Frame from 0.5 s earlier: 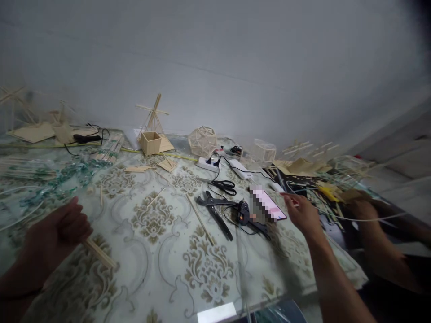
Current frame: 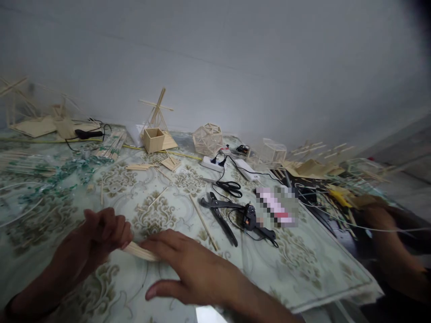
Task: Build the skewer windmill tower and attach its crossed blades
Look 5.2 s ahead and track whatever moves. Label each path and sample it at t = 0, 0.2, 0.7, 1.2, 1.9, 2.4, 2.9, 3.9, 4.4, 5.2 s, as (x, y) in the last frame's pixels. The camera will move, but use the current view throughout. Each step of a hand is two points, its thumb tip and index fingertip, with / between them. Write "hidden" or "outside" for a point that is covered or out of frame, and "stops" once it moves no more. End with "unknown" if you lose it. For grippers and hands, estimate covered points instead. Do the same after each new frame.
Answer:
bundle of wooden skewers: (133, 249) (132, 226) (139, 219) (153, 203) (148, 209) (142, 218) (147, 215) (154, 222) (157, 227) (160, 230)
left hand: (91, 205)/(101, 236) (97, 194)/(111, 216) unknown
right hand: (142, 302)/(136, 248) (147, 262)/(142, 231) (169, 225)/(166, 235) (175, 213)/(172, 227) (172, 218)/(168, 233) (167, 226)/(166, 237) (170, 219)/(169, 228) (171, 217)/(167, 220) (171, 217)/(168, 221) (167, 232)/(165, 224)

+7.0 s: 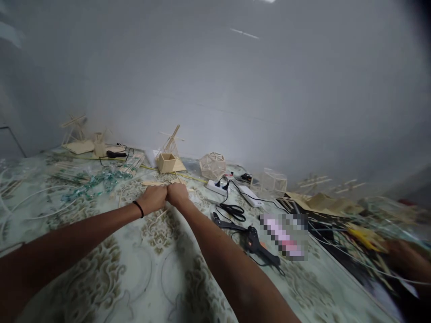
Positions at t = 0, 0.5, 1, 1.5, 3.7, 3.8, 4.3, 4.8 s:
bundle of wooden skewers: hidden (173, 188) (166, 193) (160, 197) (192, 224) stops
clear plastic bag: (19, 169) (19, 169) (19, 169) (19, 169) (98, 145) (134, 159) (161, 192) (127, 155)
left hand: (169, 198)/(168, 190) (168, 195)/(167, 188) (158, 199)/(157, 192) (151, 201)/(150, 195) (87, 177)/(94, 161) (109, 194)/(123, 174) (126, 216)/(143, 210) (118, 158)/(121, 147)
right hand: (166, 197)/(169, 191) (179, 186)/(185, 188) (168, 189)/(175, 195) (161, 193)/(169, 199) (178, 200)/(178, 191) (173, 189)/(176, 175) (185, 181)/(190, 184) (129, 170)/(123, 174)

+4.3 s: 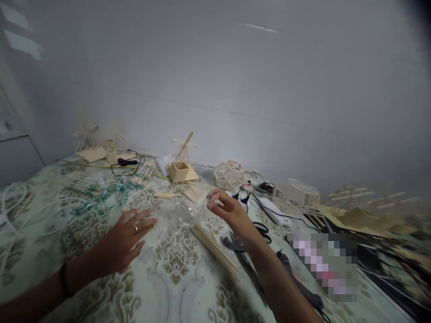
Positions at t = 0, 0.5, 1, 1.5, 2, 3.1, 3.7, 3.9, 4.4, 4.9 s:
clear plastic bag: (179, 214) (134, 176) (85, 168) (64, 146) (152, 177) (181, 211) (176, 192) (180, 204) (177, 201) (173, 215)
bunch of green-printed plastic wrappers: (94, 201) (94, 201) (94, 201) (102, 200) (179, 217) (183, 276) stops
left hand: (141, 239)/(158, 232) (134, 180)/(136, 164) (89, 168)/(92, 157) (71, 154)/(67, 147) (150, 187)/(151, 187) (169, 199)/(171, 202) (182, 206)/(185, 210) (177, 201)/(180, 203) (175, 197)/(176, 200) (177, 204)/(178, 208)
right hand: (208, 204)/(212, 206) (145, 191)/(139, 196) (120, 175)/(110, 165) (102, 204)/(96, 205) (184, 220)/(183, 218) (194, 225)/(187, 222) (193, 211)/(195, 205) (191, 206)/(192, 204) (180, 207)/(187, 202) (177, 204)/(176, 196)

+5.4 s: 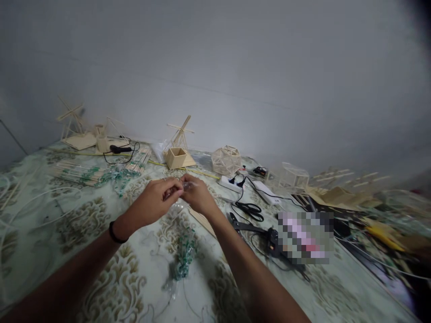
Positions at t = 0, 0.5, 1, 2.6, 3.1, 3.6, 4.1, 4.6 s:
clear plastic bag: (179, 203) (167, 196) (174, 197) (159, 178) (187, 183) (181, 207) (181, 201) (184, 216)
bunch of green-printed plastic wrappers: (184, 256) (183, 269) (204, 205) (191, 189) (192, 186) (176, 205) (174, 197) (176, 201)
left hand: (179, 190)/(181, 194) (168, 179)/(168, 182) (170, 185)/(170, 188) (184, 197)/(191, 199) (189, 206)/(192, 185) (187, 219)/(183, 207) (189, 207)/(188, 187) (190, 230)/(198, 189)
right hand: (177, 192)/(181, 187) (191, 279)/(179, 266) (208, 210)/(204, 202) (185, 194)/(196, 177) (190, 185)/(199, 179) (187, 203)/(187, 206) (192, 211)/(189, 188) (184, 232)/(168, 229)

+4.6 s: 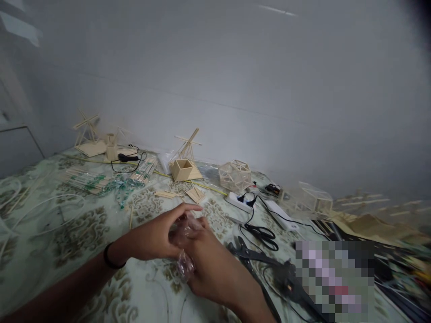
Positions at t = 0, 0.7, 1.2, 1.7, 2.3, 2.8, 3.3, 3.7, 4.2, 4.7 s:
clear plastic bag: (185, 240) (188, 229) (180, 235) (194, 229) (184, 239) (191, 242) (193, 226) (198, 203) (192, 202) (191, 205)
bunch of green-printed plastic wrappers: (176, 222) (177, 228) (175, 233) (185, 229) (184, 239) (188, 240) (196, 224) hidden hidden hidden
second bunch of green-printed plastic wrappers: (123, 187) (125, 185) (119, 187) (116, 181) (123, 185) (119, 170) (176, 209) (188, 209) (188, 205) (184, 208)
left hand: (190, 259)/(202, 210) (131, 192)/(129, 183) (128, 194)/(127, 187) (113, 179)/(117, 177) (131, 186)/(130, 180) (121, 167)/(124, 162) (173, 216)/(182, 207) (175, 222)/(196, 212) (179, 218)/(196, 203) (185, 211)/(191, 212)
right hand: (182, 261)/(165, 255) (199, 229)/(185, 227) (195, 236)/(179, 234) (206, 224)/(192, 224) (193, 249)/(182, 221) (208, 253)/(199, 238) (205, 222)/(204, 223) (201, 209)/(206, 198) (193, 211)/(190, 188) (199, 203)/(191, 186)

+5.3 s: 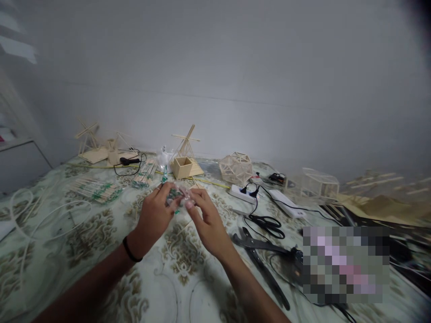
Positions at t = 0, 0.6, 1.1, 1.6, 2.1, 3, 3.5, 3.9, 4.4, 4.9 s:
clear plastic bag: (182, 196) (187, 195) (186, 194) (194, 205) (186, 212) (206, 205) (197, 219) (193, 246) (189, 199) (189, 198)
bunch of green-printed plastic wrappers: hidden hidden hidden hidden hidden (194, 198) (190, 205) (203, 227) (193, 211) (185, 197)
second bunch of green-printed plastic wrappers: (171, 194) (176, 193) (169, 192) (175, 200) (164, 194) (182, 216) (173, 205) (185, 213) (175, 200) (172, 199)
left hand: (176, 195)/(177, 192) (183, 201)/(183, 193) (177, 196)/(174, 190) (183, 200)/(180, 203) (167, 196)/(165, 199) (190, 211)/(187, 219) (178, 203)/(179, 210) (191, 216)/(193, 222) (178, 197)/(173, 206) (178, 195)/(176, 203)
right hand: (186, 204)/(178, 193) (194, 197)/(190, 200) (193, 201)/(188, 208) (190, 206)/(194, 209) (189, 213)/(191, 222) (198, 206)/(201, 204) (234, 184)/(215, 188) (211, 192)/(212, 192) (198, 233)/(189, 227) (211, 211)/(205, 208)

